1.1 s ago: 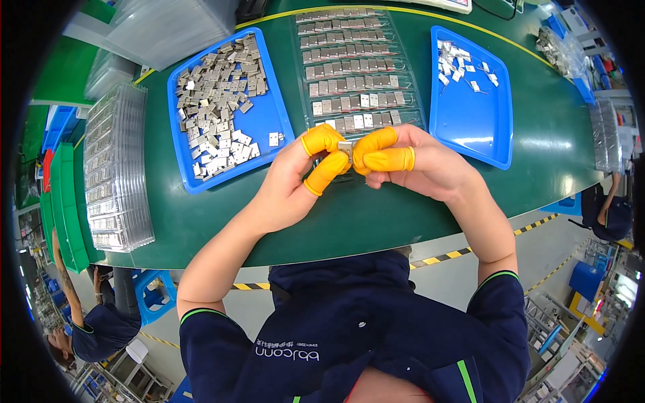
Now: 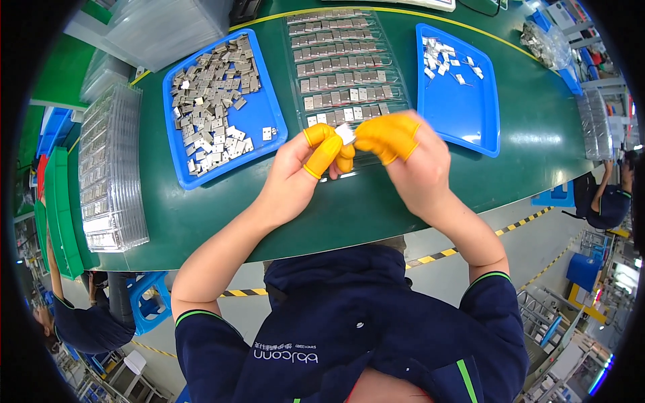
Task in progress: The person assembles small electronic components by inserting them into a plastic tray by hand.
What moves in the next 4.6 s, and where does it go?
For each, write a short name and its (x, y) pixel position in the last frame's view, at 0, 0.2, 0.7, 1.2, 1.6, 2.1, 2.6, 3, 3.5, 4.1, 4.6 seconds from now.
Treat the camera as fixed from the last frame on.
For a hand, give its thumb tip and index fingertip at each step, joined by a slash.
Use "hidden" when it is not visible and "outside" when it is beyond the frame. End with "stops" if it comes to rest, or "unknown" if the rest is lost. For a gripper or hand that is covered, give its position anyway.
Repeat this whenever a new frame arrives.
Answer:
metal USB connector with wire: (346, 133) (393, 108) stops
metal USB connector shell: (239, 103) (239, 103) (239, 103) (239, 103) (239, 103) (251, 106) (258, 111) (264, 108) (260, 101) (313, 118) (331, 142)
white plastic insert with wire: hidden hidden hidden hidden (440, 70) (397, 68) (338, 101) (334, 105) (340, 100) (322, 115) (337, 141)
left hand: (336, 142)/(348, 149) (347, 155)/(351, 174) (346, 156)/(350, 177) (284, 108)/(286, 96) (228, 111)/(216, 106) (242, 114)/(238, 104) (244, 116)/(244, 104) (248, 116)/(254, 100) (246, 108)/(247, 98) (305, 123)/(301, 113) (324, 147)/(320, 134)
right hand: (376, 144)/(371, 130) (411, 107)/(409, 97) (417, 118)/(410, 108) (449, 77)/(453, 71) (442, 76)/(448, 71) (408, 75)/(409, 61) (351, 105)/(350, 91) (347, 110)/(344, 96) (352, 106)/(348, 93) (335, 122)/(332, 104) (336, 149)/(326, 130)

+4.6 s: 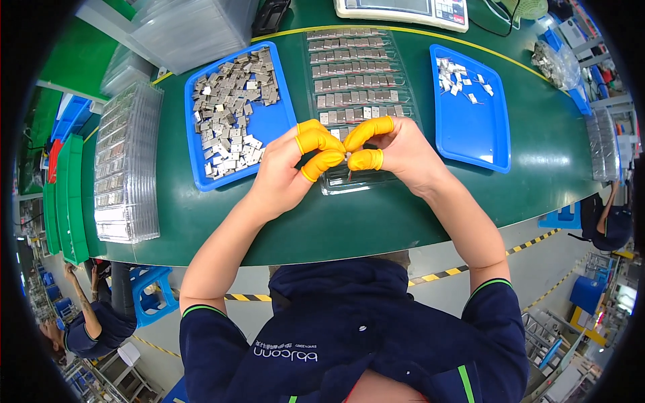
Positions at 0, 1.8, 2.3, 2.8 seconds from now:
metal USB connector shell: (344, 156) (329, 156) stops
left hand: (337, 161)/(334, 148) (312, 138)/(317, 119) (292, 114)/(245, 84) (301, 124)/(266, 86)

